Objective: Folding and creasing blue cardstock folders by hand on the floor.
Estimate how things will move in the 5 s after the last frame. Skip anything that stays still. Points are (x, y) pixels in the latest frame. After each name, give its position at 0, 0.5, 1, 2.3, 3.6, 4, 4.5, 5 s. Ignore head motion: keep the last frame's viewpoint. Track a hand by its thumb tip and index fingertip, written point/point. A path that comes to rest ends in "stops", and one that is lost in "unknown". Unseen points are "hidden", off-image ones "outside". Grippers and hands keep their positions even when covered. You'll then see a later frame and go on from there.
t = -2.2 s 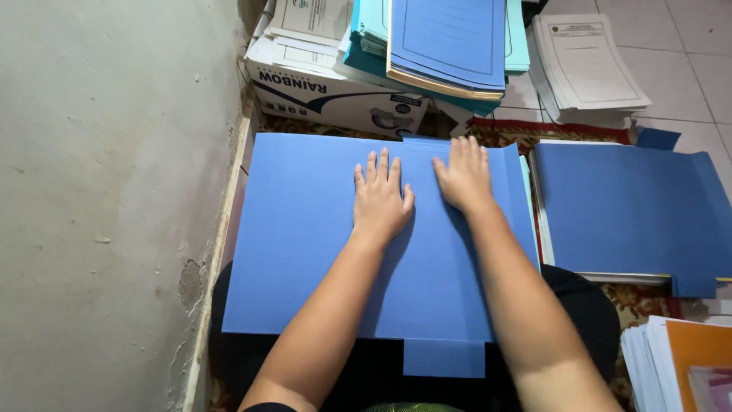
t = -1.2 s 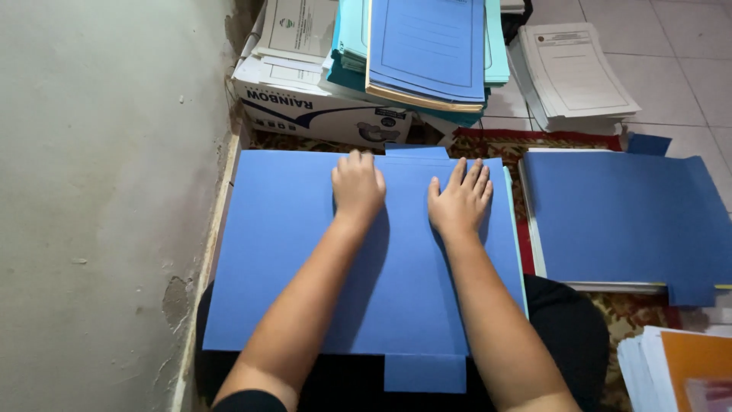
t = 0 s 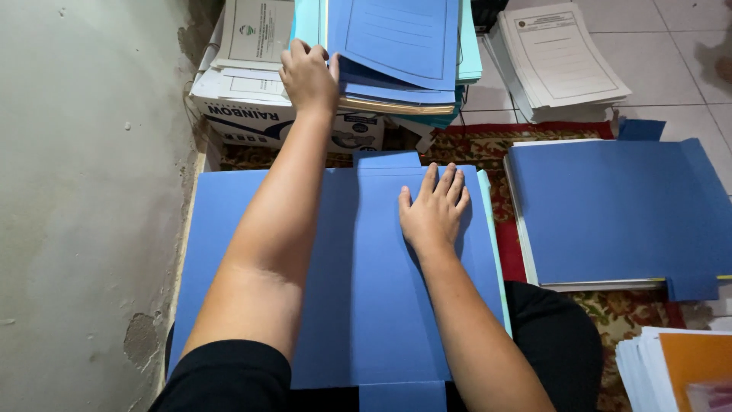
blue cardstock folder: (341, 272) (338, 273) (328, 263) (272, 275) stops
blue cardstock folder: (395, 37) (394, 46) (412, 197) (406, 279) (403, 271) (399, 275) (398, 273) (392, 270)
left hand: (336, 55)/(324, 62) (345, 46)/(343, 59) (340, 294)/(324, 260) (333, 274)/(332, 243) (336, 283)/(331, 244) (338, 286)/(334, 245) (338, 284)/(335, 245) (330, 269)/(337, 244)
right hand: (406, 188)/(435, 165) (405, 188)/(435, 164) (459, 194)/(445, 185) (463, 300)/(480, 254) (460, 291)/(479, 247) (453, 299)/(476, 253) (436, 303)/(472, 256) (381, 315)/(388, 270)

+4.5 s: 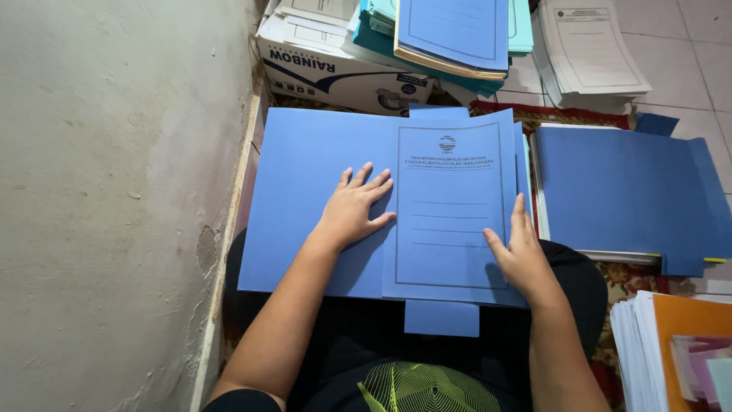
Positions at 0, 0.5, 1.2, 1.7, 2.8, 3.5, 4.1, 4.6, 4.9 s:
blue cardstock folder: (451, 208) (447, 204) (393, 203) (396, 205) (387, 207) (389, 210) (379, 207) stops
left hand: (393, 216)/(392, 182) (386, 202)/(393, 182) (236, 174)/(230, 151) (405, 156)/(407, 132) (406, 155)/(397, 129) (403, 155)/(393, 130) (402, 156)/(392, 130) (403, 156)/(393, 131) (409, 160)/(393, 130)
right hand: (486, 234)/(521, 197) (438, 238)/(442, 206) (386, 264)/(384, 221) (393, 245)/(398, 211) (492, 265)/(502, 232) (493, 298)/(525, 265) (503, 255)/(520, 236) (520, 260)/(526, 227) (512, 261)/(525, 234)

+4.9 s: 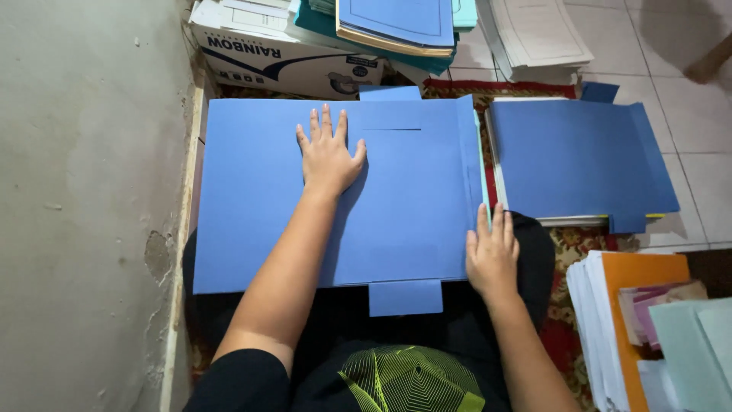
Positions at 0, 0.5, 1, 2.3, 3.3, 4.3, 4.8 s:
left hand: (361, 143)/(343, 114) (376, 151)/(345, 114) (376, 151)/(343, 113) (378, 150)/(346, 113) (376, 149)/(345, 113) (367, 187)/(359, 156) (356, 131)/(344, 104)
right hand: (470, 235)/(481, 208) (431, 208)/(463, 176) (423, 141)/(439, 116) (433, 214)/(448, 183) (442, 223)/(452, 191) (427, 154)/(440, 130) (427, 155)/(440, 130)

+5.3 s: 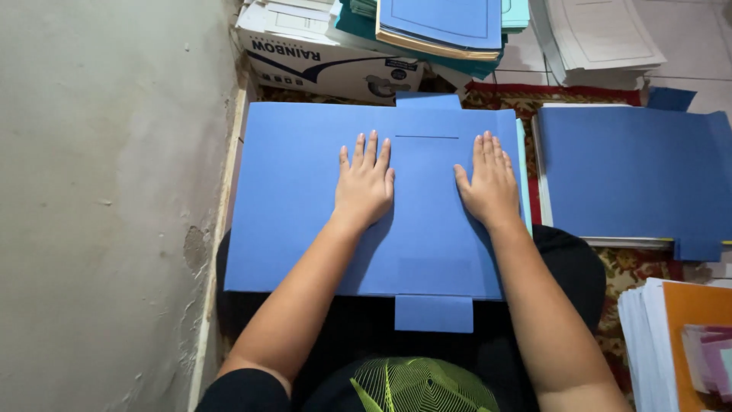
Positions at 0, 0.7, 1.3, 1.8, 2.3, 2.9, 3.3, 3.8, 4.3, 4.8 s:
left hand: (390, 172)/(387, 143) (385, 171)/(385, 143) (391, 171)/(387, 142) (390, 171)/(386, 141) (390, 170)/(389, 141) (402, 163)/(401, 134) (399, 161)/(394, 134) (399, 159)/(392, 135) (399, 158)/(393, 135) (416, 146)/(395, 121)
right hand: (457, 168)/(479, 140) (480, 269)/(470, 300) (420, 311)/(397, 247) (382, 314)/(386, 244) (423, 157)/(441, 132) (433, 157)/(458, 145) (450, 151)/(459, 145) (458, 148)/(457, 139) stops

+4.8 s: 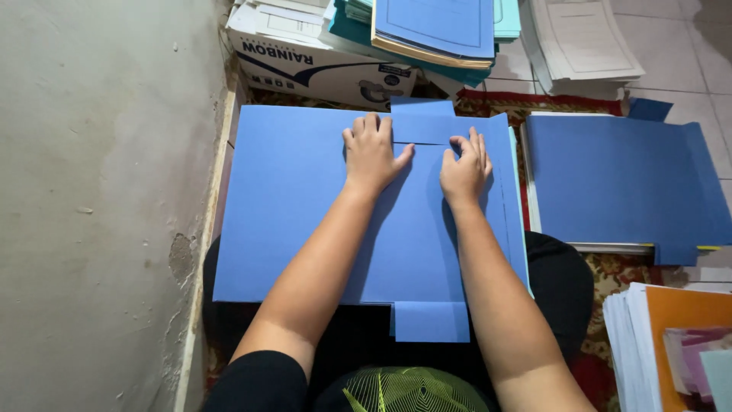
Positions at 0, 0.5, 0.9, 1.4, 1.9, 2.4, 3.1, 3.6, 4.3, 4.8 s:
left hand: (409, 150)/(388, 124) (422, 131)/(403, 119) (387, 112)/(377, 107) (381, 130)/(378, 110) (385, 131)/(373, 108) (383, 128)/(374, 108) (383, 127)/(373, 105) (383, 129)/(372, 106) (391, 241)/(382, 207) (386, 115)/(367, 91)
right hand: (449, 154)/(450, 143) (452, 156)/(457, 144) (399, 147)/(407, 122) (394, 116)/(408, 117) (389, 110)/(403, 119) (403, 107)/(413, 118) (460, 212)/(480, 183) (454, 137)/(473, 113) (454, 150)/(477, 127) (456, 151)/(478, 128)

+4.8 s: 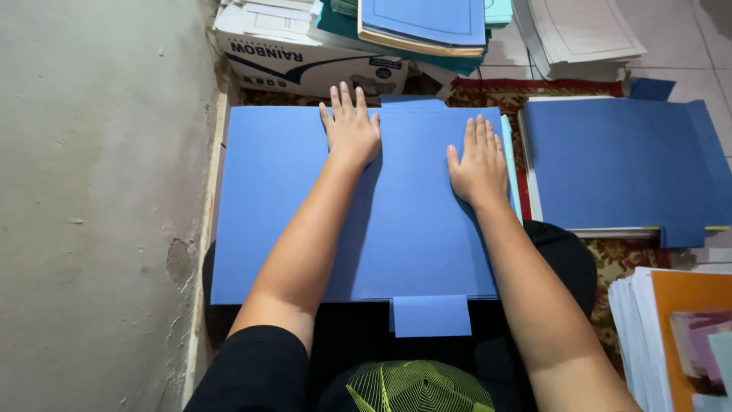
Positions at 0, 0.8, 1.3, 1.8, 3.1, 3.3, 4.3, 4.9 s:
blue cardstock folder: (363, 203) (370, 204) (362, 202) (369, 200) (379, 198) (375, 199) (296, 212) (296, 212)
blue cardstock folder: (423, 18) (423, 18) (423, 18) (423, 18) (431, 7) outside (439, 211) (435, 205)
left hand: (377, 115)/(358, 91) (383, 162)/(379, 134) (382, 161)/(376, 131) (368, 156)/(364, 129) outside/(369, 8) (367, 19)/(363, 11) (361, 191)/(362, 160) (371, 218)/(364, 161)
right hand: (449, 148)/(471, 123) (384, 276)/(389, 234) (415, 131)/(452, 109) (406, 132)/(435, 108) (406, 128)/(436, 102) (405, 127)/(428, 103) (489, 238)/(510, 196) (492, 235)/(512, 193)

